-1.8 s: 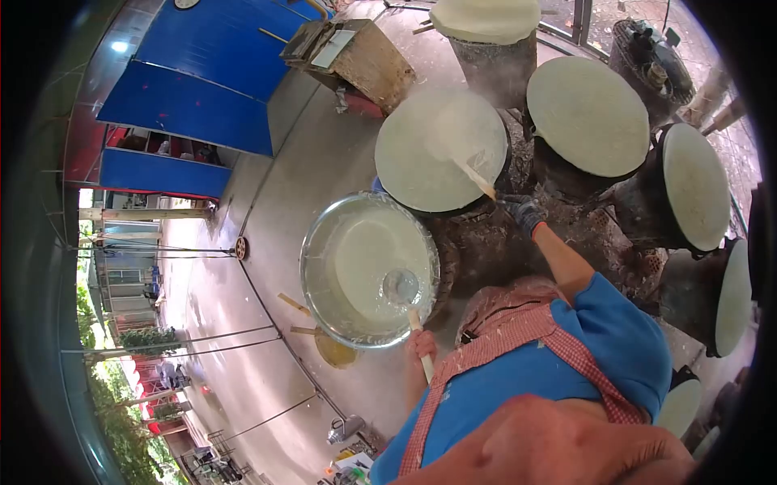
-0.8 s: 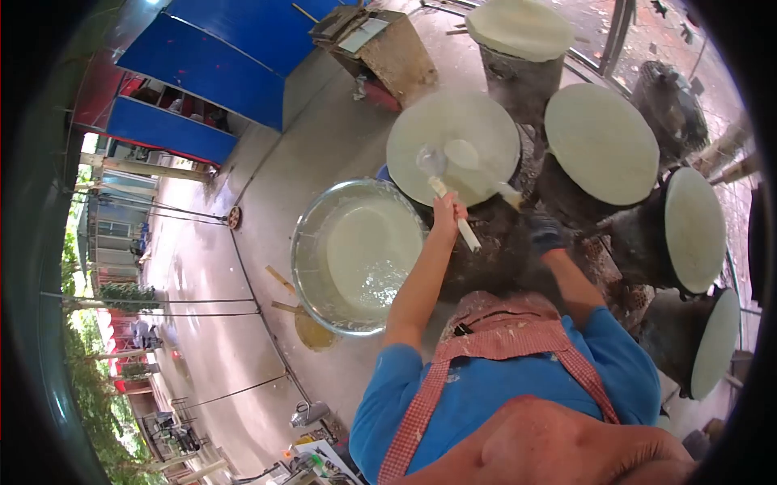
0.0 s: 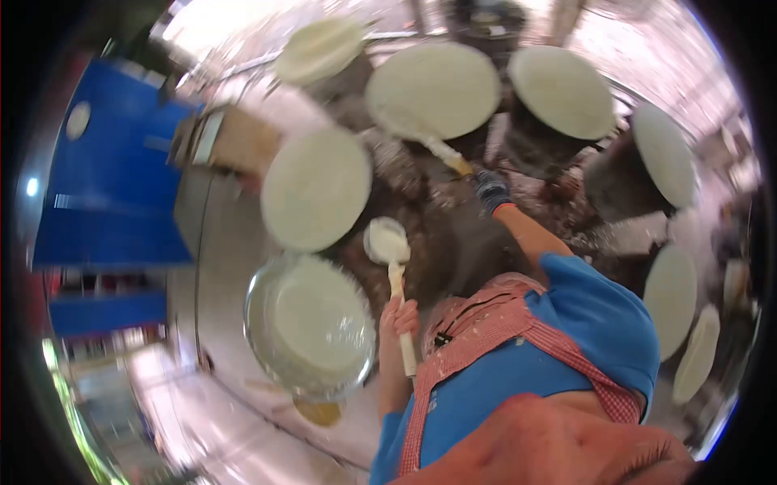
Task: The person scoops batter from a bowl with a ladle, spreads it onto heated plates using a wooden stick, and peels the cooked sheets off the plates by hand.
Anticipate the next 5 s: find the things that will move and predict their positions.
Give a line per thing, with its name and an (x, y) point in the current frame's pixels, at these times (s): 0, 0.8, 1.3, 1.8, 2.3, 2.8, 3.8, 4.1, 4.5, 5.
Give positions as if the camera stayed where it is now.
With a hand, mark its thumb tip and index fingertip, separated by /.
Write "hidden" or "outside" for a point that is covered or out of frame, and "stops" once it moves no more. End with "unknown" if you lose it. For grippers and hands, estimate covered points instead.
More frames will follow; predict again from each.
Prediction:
metal ladle with pale handle: (396, 274) (505, 202) (495, 230) (442, 247) (392, 266) (357, 237) (295, 337) (341, 348) (329, 338) (169, 438)
long flat wooden stick: (431, 143) (574, 165) (522, 128) outside (327, 5) (295, 83) (264, 243) (306, 322) (330, 308) (180, 331)
thin round cooked sheet: (561, 92) (561, 92) (563, 87) (572, 9) (427, 22) (294, 24) (316, 51) stops
left hand: (396, 297)/(403, 284) (496, 216)/(510, 209) (491, 248)/(494, 264) (440, 265)/(443, 285) (397, 283)/(407, 298) (368, 252)/(383, 263) (310, 341)/(313, 338) (342, 346)/(344, 348) (330, 336)/(333, 337) (184, 442)/(186, 440)
right hand: (470, 180)/(475, 167) (606, 220)/(612, 211) (576, 134)/(571, 125) outside outside outside (286, 198)/(282, 195) (305, 293)/(300, 289) (345, 288)/(343, 277) (224, 297)/(216, 281)

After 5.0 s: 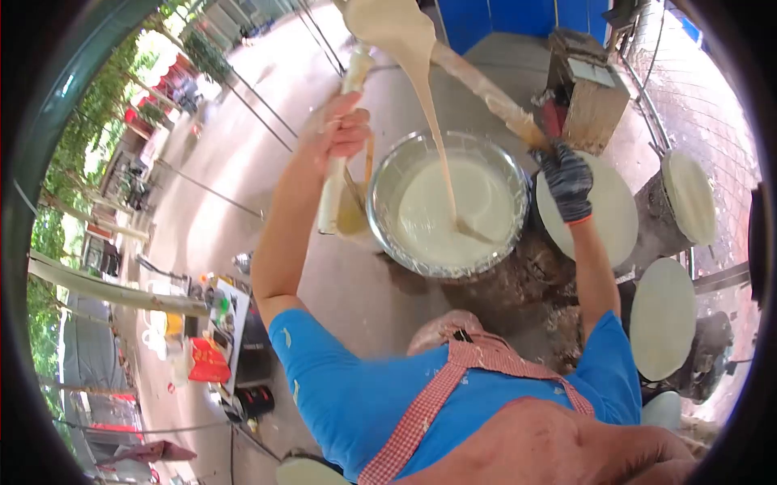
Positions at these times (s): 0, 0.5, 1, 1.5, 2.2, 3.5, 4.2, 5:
metal ladle with pale handle: (359, 70) (400, 215) (502, 258) (627, 449) (668, 442) (640, 403) (604, 404) (577, 396)
long flat wooden stick: (483, 90) (480, 250) (540, 288) (584, 469) (627, 482) (645, 452) (661, 437) (654, 440)
left hand: (362, 95)/(361, 96) (389, 222)/(392, 227) (475, 281)/(470, 291) (625, 443)/(623, 453) (655, 441)/(668, 442) (622, 402)/(642, 399) (585, 422)/(597, 404) (563, 415)/(569, 397)
right hand: (538, 155)/(550, 144) (511, 293)/(518, 285) (542, 367)/(548, 363) outside outside (616, 472)/(619, 469) (624, 482)/(632, 474) (631, 477)/(633, 473)

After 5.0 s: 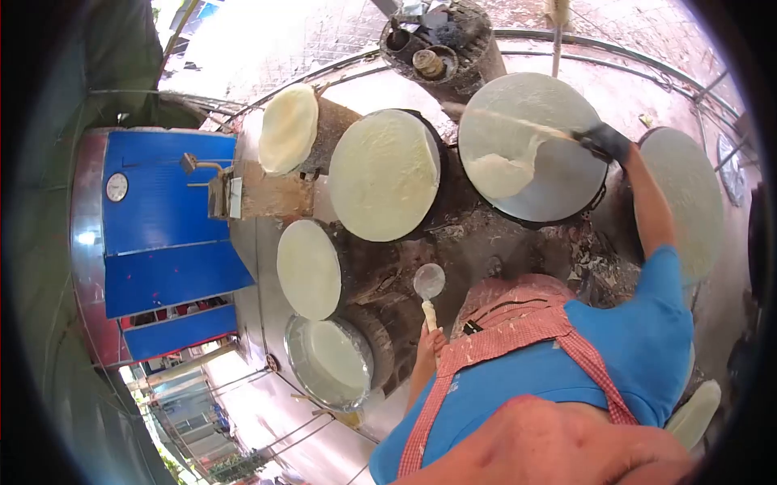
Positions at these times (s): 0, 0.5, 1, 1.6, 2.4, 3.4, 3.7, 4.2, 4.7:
metal ladle with pale handle: (429, 310) (407, 307) (361, 342) (404, 329) (426, 308) (443, 240) (491, 206) (449, 289) (369, 323)
long flat wooden stick: (528, 125) (599, 218) (544, 244) (549, 225) (558, 164) (572, 199) (560, 210) (517, 236) (498, 265)
left hand: (441, 329)/(432, 316) (412, 328)/(410, 320) (360, 365)/(366, 375) (396, 353)/(395, 364) (426, 334)/(418, 343) (442, 252)/(438, 257) (508, 219)/(499, 219) (447, 290)/(454, 295) (369, 335)/(374, 340)
right hand: (587, 143)/(582, 139) (612, 307)/(607, 299) (533, 288)/(534, 279) (553, 273)/(554, 266) (564, 212)/(562, 208) (605, 247)/(605, 243) (577, 271)/(579, 260) (536, 326)/(546, 315) (519, 336)/(521, 328)

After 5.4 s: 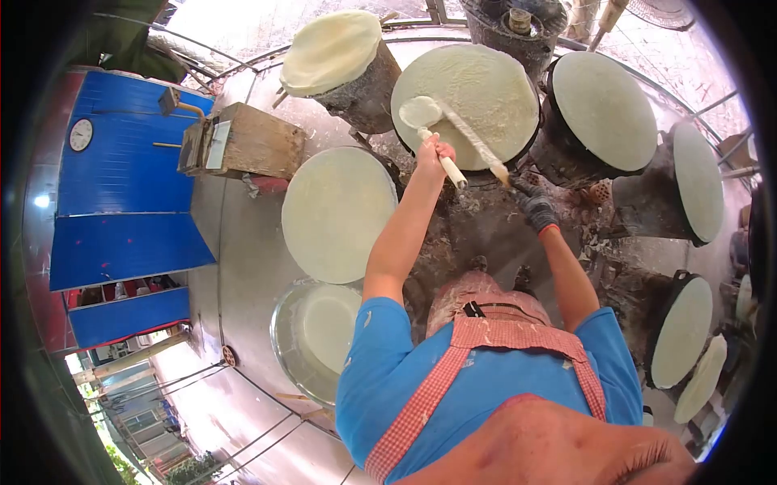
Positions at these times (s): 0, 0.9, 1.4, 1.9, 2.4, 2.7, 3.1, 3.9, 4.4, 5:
metal ladle with pale handle: (430, 138) (394, 192) (551, 277) (633, 353) (632, 344) (614, 339) (614, 332) (635, 278) (658, 299) (682, 317)
long flat wooden stick: (471, 137) (452, 143) (636, 290) (627, 405) (650, 347) (663, 323) (705, 327) (732, 297) hidden hidden
thin round cooked sheet: (681, 331) (681, 331) (681, 331) (681, 331) (681, 331) (681, 331) (681, 331) (702, 334) hidden (716, 379)
left hand: (434, 134)/(435, 141) (383, 214)/(393, 217) (527, 280)/(518, 293) (624, 349)/(627, 362) (621, 341)/(623, 353) (601, 339)/(609, 347) (601, 332)/(607, 344) (626, 274)/(623, 275) (650, 298)/(647, 302) (674, 318)/(679, 325)
right hand: (514, 192)/(511, 179) (506, 188)/(505, 177) (607, 344)/(612, 342) (585, 440)/(589, 443) (625, 403)/(634, 399) (666, 376)/(671, 369) (677, 380)/(681, 379) (718, 352)/(718, 353) unknown

